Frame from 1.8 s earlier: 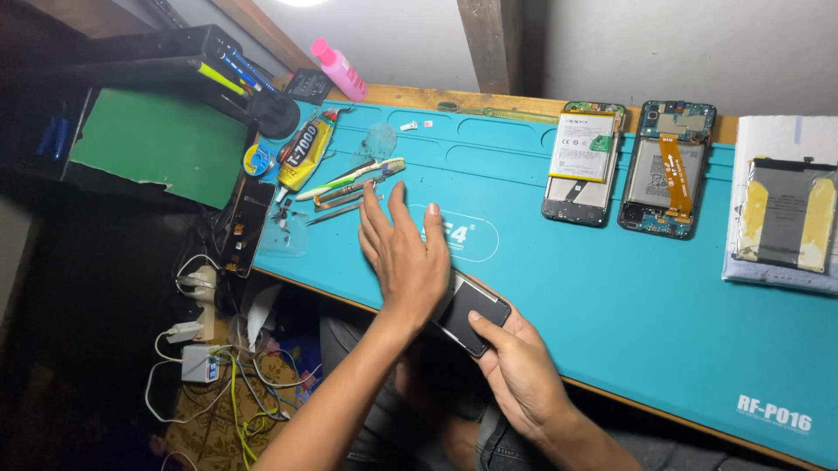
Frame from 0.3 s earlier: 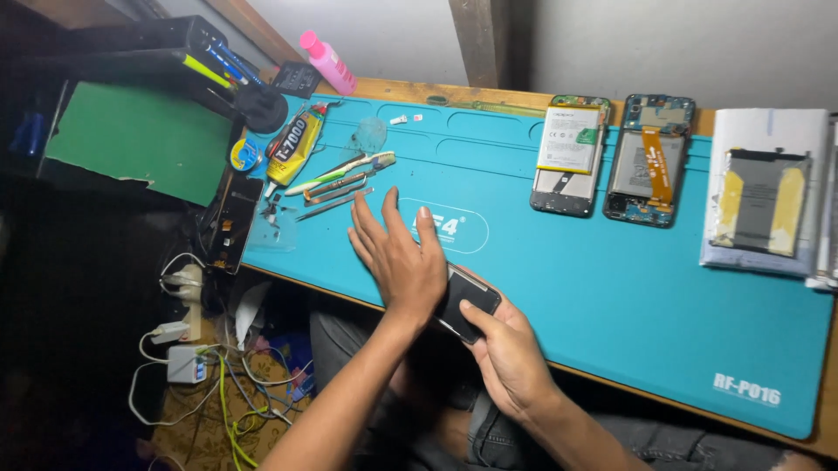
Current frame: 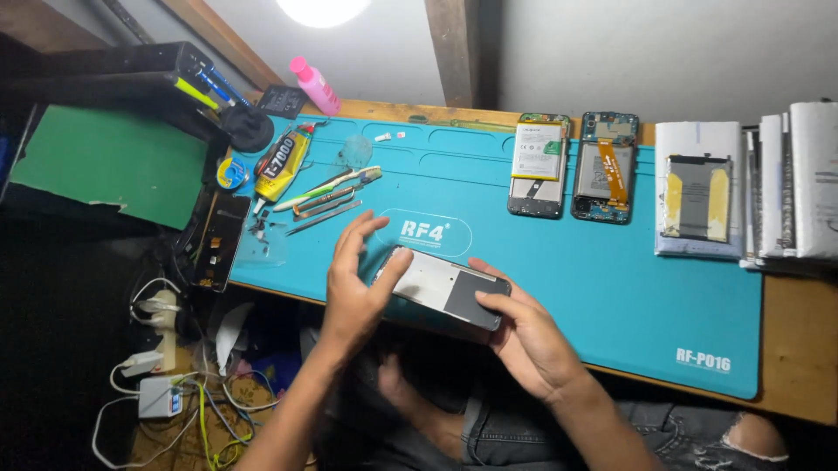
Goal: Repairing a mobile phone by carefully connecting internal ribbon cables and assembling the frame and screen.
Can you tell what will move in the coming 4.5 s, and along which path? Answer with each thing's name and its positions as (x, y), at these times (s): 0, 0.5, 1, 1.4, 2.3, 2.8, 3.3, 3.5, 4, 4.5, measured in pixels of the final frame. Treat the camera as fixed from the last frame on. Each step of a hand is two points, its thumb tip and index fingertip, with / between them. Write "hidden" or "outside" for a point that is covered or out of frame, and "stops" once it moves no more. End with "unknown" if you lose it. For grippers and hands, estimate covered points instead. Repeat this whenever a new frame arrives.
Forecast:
grey and black phone frame: (443, 285) (458, 264) (453, 263) (453, 268) (486, 257) (474, 283) (474, 271) (481, 269) stops
left hand: (408, 261)/(389, 224) (405, 275)/(404, 241) (388, 272)/(394, 238) (386, 279)/(390, 240) (398, 264)/(428, 253) (434, 325)/(436, 283) (422, 302)/(414, 252) (408, 283)/(413, 244) (411, 292)/(410, 245) (407, 292)/(408, 246)
right hand: (483, 299)/(466, 267) (556, 241)/(485, 249) (552, 235)/(478, 244) (544, 241)/(480, 243) (439, 303)/(500, 218) (489, 262)/(491, 236) (580, 278)/(555, 217) (602, 282)/(559, 215) (604, 270)/(570, 207) (599, 272)/(569, 207)

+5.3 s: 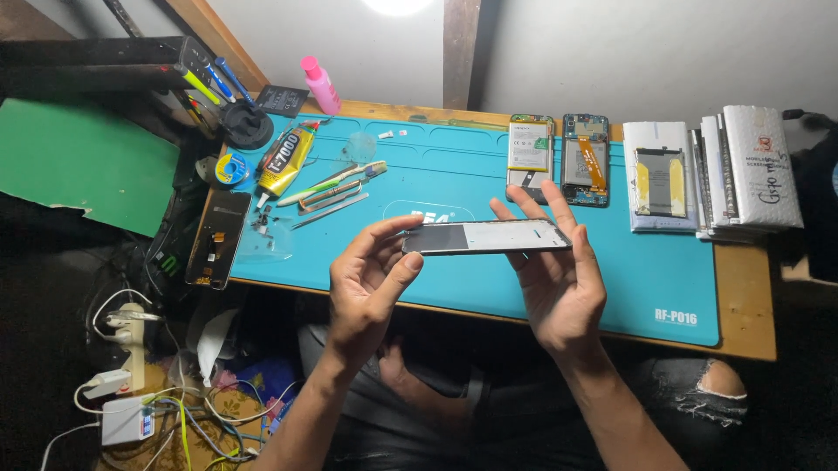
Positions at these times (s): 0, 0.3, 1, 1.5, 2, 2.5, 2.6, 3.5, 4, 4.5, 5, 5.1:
grey and black phone frame: (486, 237) (485, 237) (476, 294) (498, 233) (506, 240) (511, 247) (513, 248) (504, 251) (509, 248) (509, 248) (506, 251) (507, 257)
metal tweezers: (330, 200) (330, 200) (330, 200) (330, 200) (330, 200) (330, 200) (341, 204) (397, 228) (404, 228) (409, 227) (415, 236) (417, 243)
left hand: (421, 257)/(418, 219) (428, 257)/(418, 215) (435, 231)/(443, 201) (375, 226)/(378, 222) (352, 224)/(348, 213) (330, 222)/(321, 214) (341, 217)/(333, 207) (403, 216)/(407, 213) (412, 219)/(415, 219) (418, 218)/(420, 221) (432, 225)/(429, 225) (447, 232)/(445, 226)
right hand: (587, 228)/(549, 182) (575, 234)/(547, 183) (499, 270)/(443, 257) (534, 220)/(483, 205) (542, 230)/(495, 207) (561, 223)/(492, 214) (562, 224)/(493, 215) (546, 229)/(486, 201) (551, 227)/(492, 199) (550, 228)/(492, 199) (546, 220)/(480, 219) (547, 218)/(478, 231)

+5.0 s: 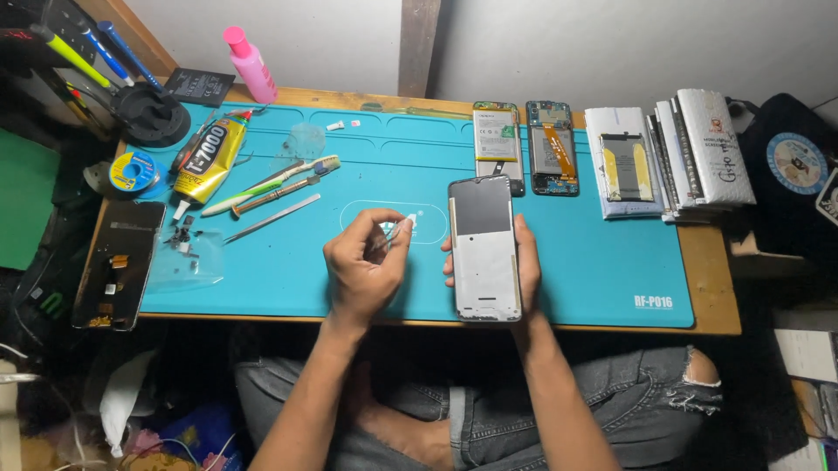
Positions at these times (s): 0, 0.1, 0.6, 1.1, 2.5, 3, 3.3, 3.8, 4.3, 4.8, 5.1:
grey and black phone frame: (484, 249) (486, 256) (503, 284) (510, 288) (489, 256) (487, 254) (495, 252) (491, 252) (491, 250) (496, 244) (495, 242)
metal tweezers: (389, 238) (394, 246) (477, 235) (487, 241) (341, 171) (340, 169) (344, 177) (376, 228) (383, 234) (435, 254) (439, 255)
left hand: (409, 224)/(406, 224) (428, 231)/(428, 225) (476, 237)/(489, 232) (483, 232)/(492, 231) (354, 173)/(358, 173) (358, 171)/(358, 170) (362, 175)/(371, 162) (384, 222)/(393, 214) (389, 224)/(394, 223) (452, 244)/(448, 247) (453, 251)/(453, 240)
right hand: (527, 213)/(453, 216) (526, 211)/(451, 229) (520, 215)/(462, 223) (515, 211)/(468, 224) (518, 218)/(482, 214) (518, 218)/(480, 210) (536, 211)/(474, 211) (527, 211)/(474, 213) (525, 211)/(471, 214) (537, 223)/(504, 199) (535, 219)/(503, 191)

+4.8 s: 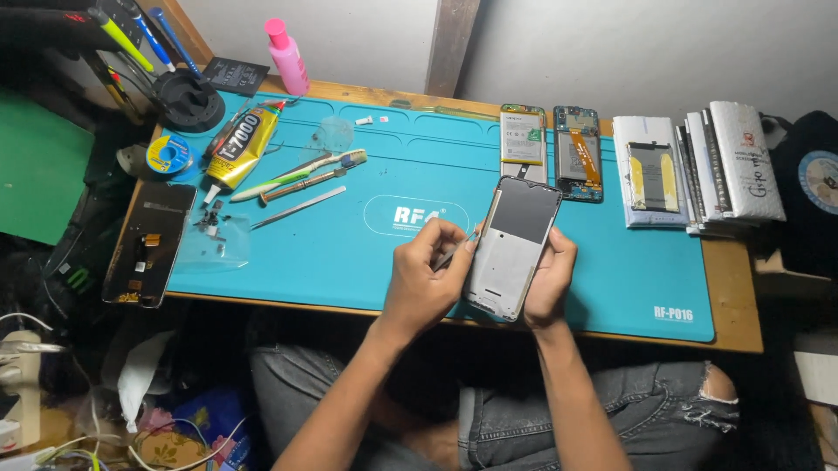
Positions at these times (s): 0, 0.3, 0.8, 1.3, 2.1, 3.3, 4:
grey and black phone frame: (512, 247) (512, 245) (514, 244) (512, 248) (506, 254) (496, 276) (516, 274)
metal tweezers: (450, 254) (453, 254) (454, 252) (453, 251) (456, 249) (402, 234) (194, 246)
left hand: (470, 243)/(465, 246) (470, 250)/(471, 240) (469, 247)/(479, 235) (470, 249)/(480, 242) (472, 249)/(476, 245) (413, 219)/(423, 230) (205, 240)/(211, 242)
right hand: (555, 229)/(523, 203) (553, 225)/(523, 196) (553, 225)/(525, 194) (557, 231)/(505, 216) (545, 224)/(520, 190) (520, 234)/(474, 201) (541, 234)/(497, 189)

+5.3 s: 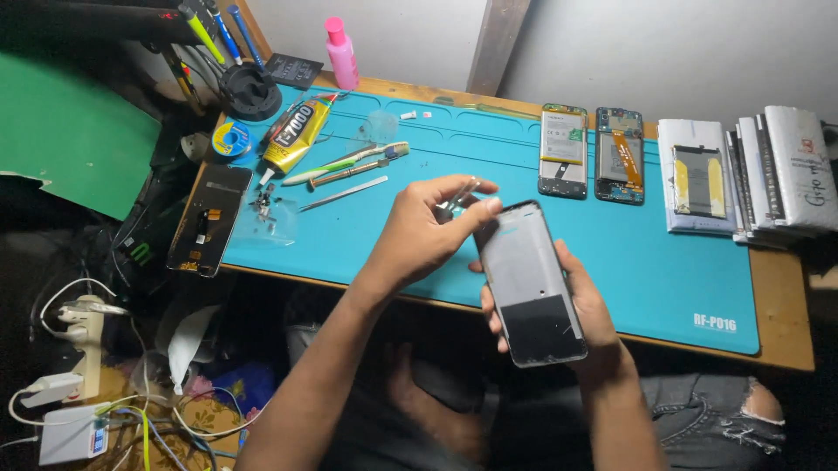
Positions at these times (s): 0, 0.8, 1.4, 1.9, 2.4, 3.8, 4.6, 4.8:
grey and black phone frame: (530, 284) (562, 239) (557, 235) (550, 240) (560, 237) (549, 246) stops
metal tweezers: (457, 201) (494, 261) (522, 264) (497, 248) (236, 216) (490, 253) (493, 241) (491, 240)
left hand: (492, 206)/(496, 193) (530, 269)/(523, 262) (534, 278)/(537, 276) (519, 245)/(520, 249) (257, 216)/(259, 219) (511, 243)/(517, 229) (505, 232)/(516, 229) (513, 239)/(511, 230)
right hand: (569, 237)/(488, 266) (604, 213)/(564, 185) (602, 208)/(554, 182) (598, 201)/(553, 191) (606, 222)/(547, 184) (598, 218)/(559, 193) (588, 207)/(543, 198) (591, 211)/(551, 198)

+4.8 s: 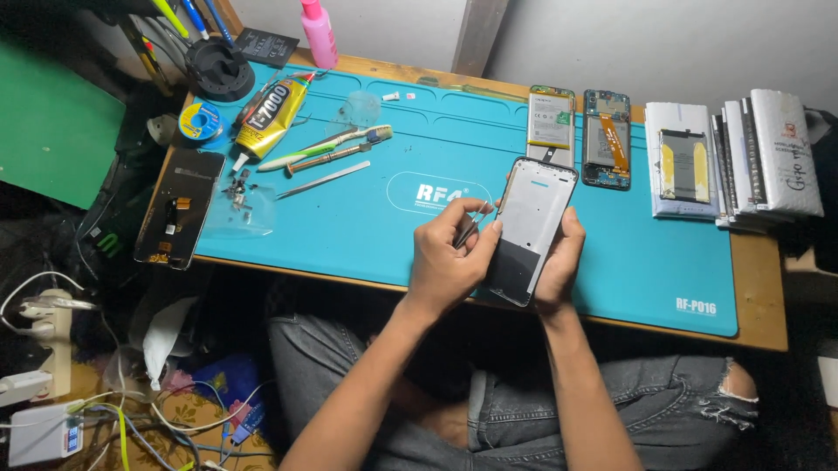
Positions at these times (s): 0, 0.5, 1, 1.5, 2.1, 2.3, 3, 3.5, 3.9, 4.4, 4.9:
grey and black phone frame: (528, 230) (508, 236) (514, 239) (521, 247) (519, 256) (518, 260) (536, 256) (530, 258) (515, 258) (507, 251) (567, 212)
metal tweezers: (471, 226) (477, 226) (466, 231) (477, 215) (448, 186) (436, 177) (205, 199) (403, 232) (449, 195) (430, 192) (457, 228)
left hand: (494, 224)/(491, 216) (483, 224)/(483, 219) (487, 226)/(488, 220) (484, 215)/(485, 213) (457, 187)/(459, 189) (441, 174)/(443, 175) (214, 205)/(213, 199) (432, 223)/(429, 214) (475, 198)/(474, 193) (456, 191)/(458, 193) (488, 227)/(484, 230)
right hand: (572, 195)/(531, 182) (542, 202)/(510, 204) (554, 201)/(514, 206) (561, 210)/(531, 155) (564, 219)/(527, 168) (560, 225)/(519, 174) (570, 228)/(533, 169) (570, 218)/(517, 169) (552, 221)/(509, 182) (562, 212)/(508, 182) (502, 232)/(554, 183)

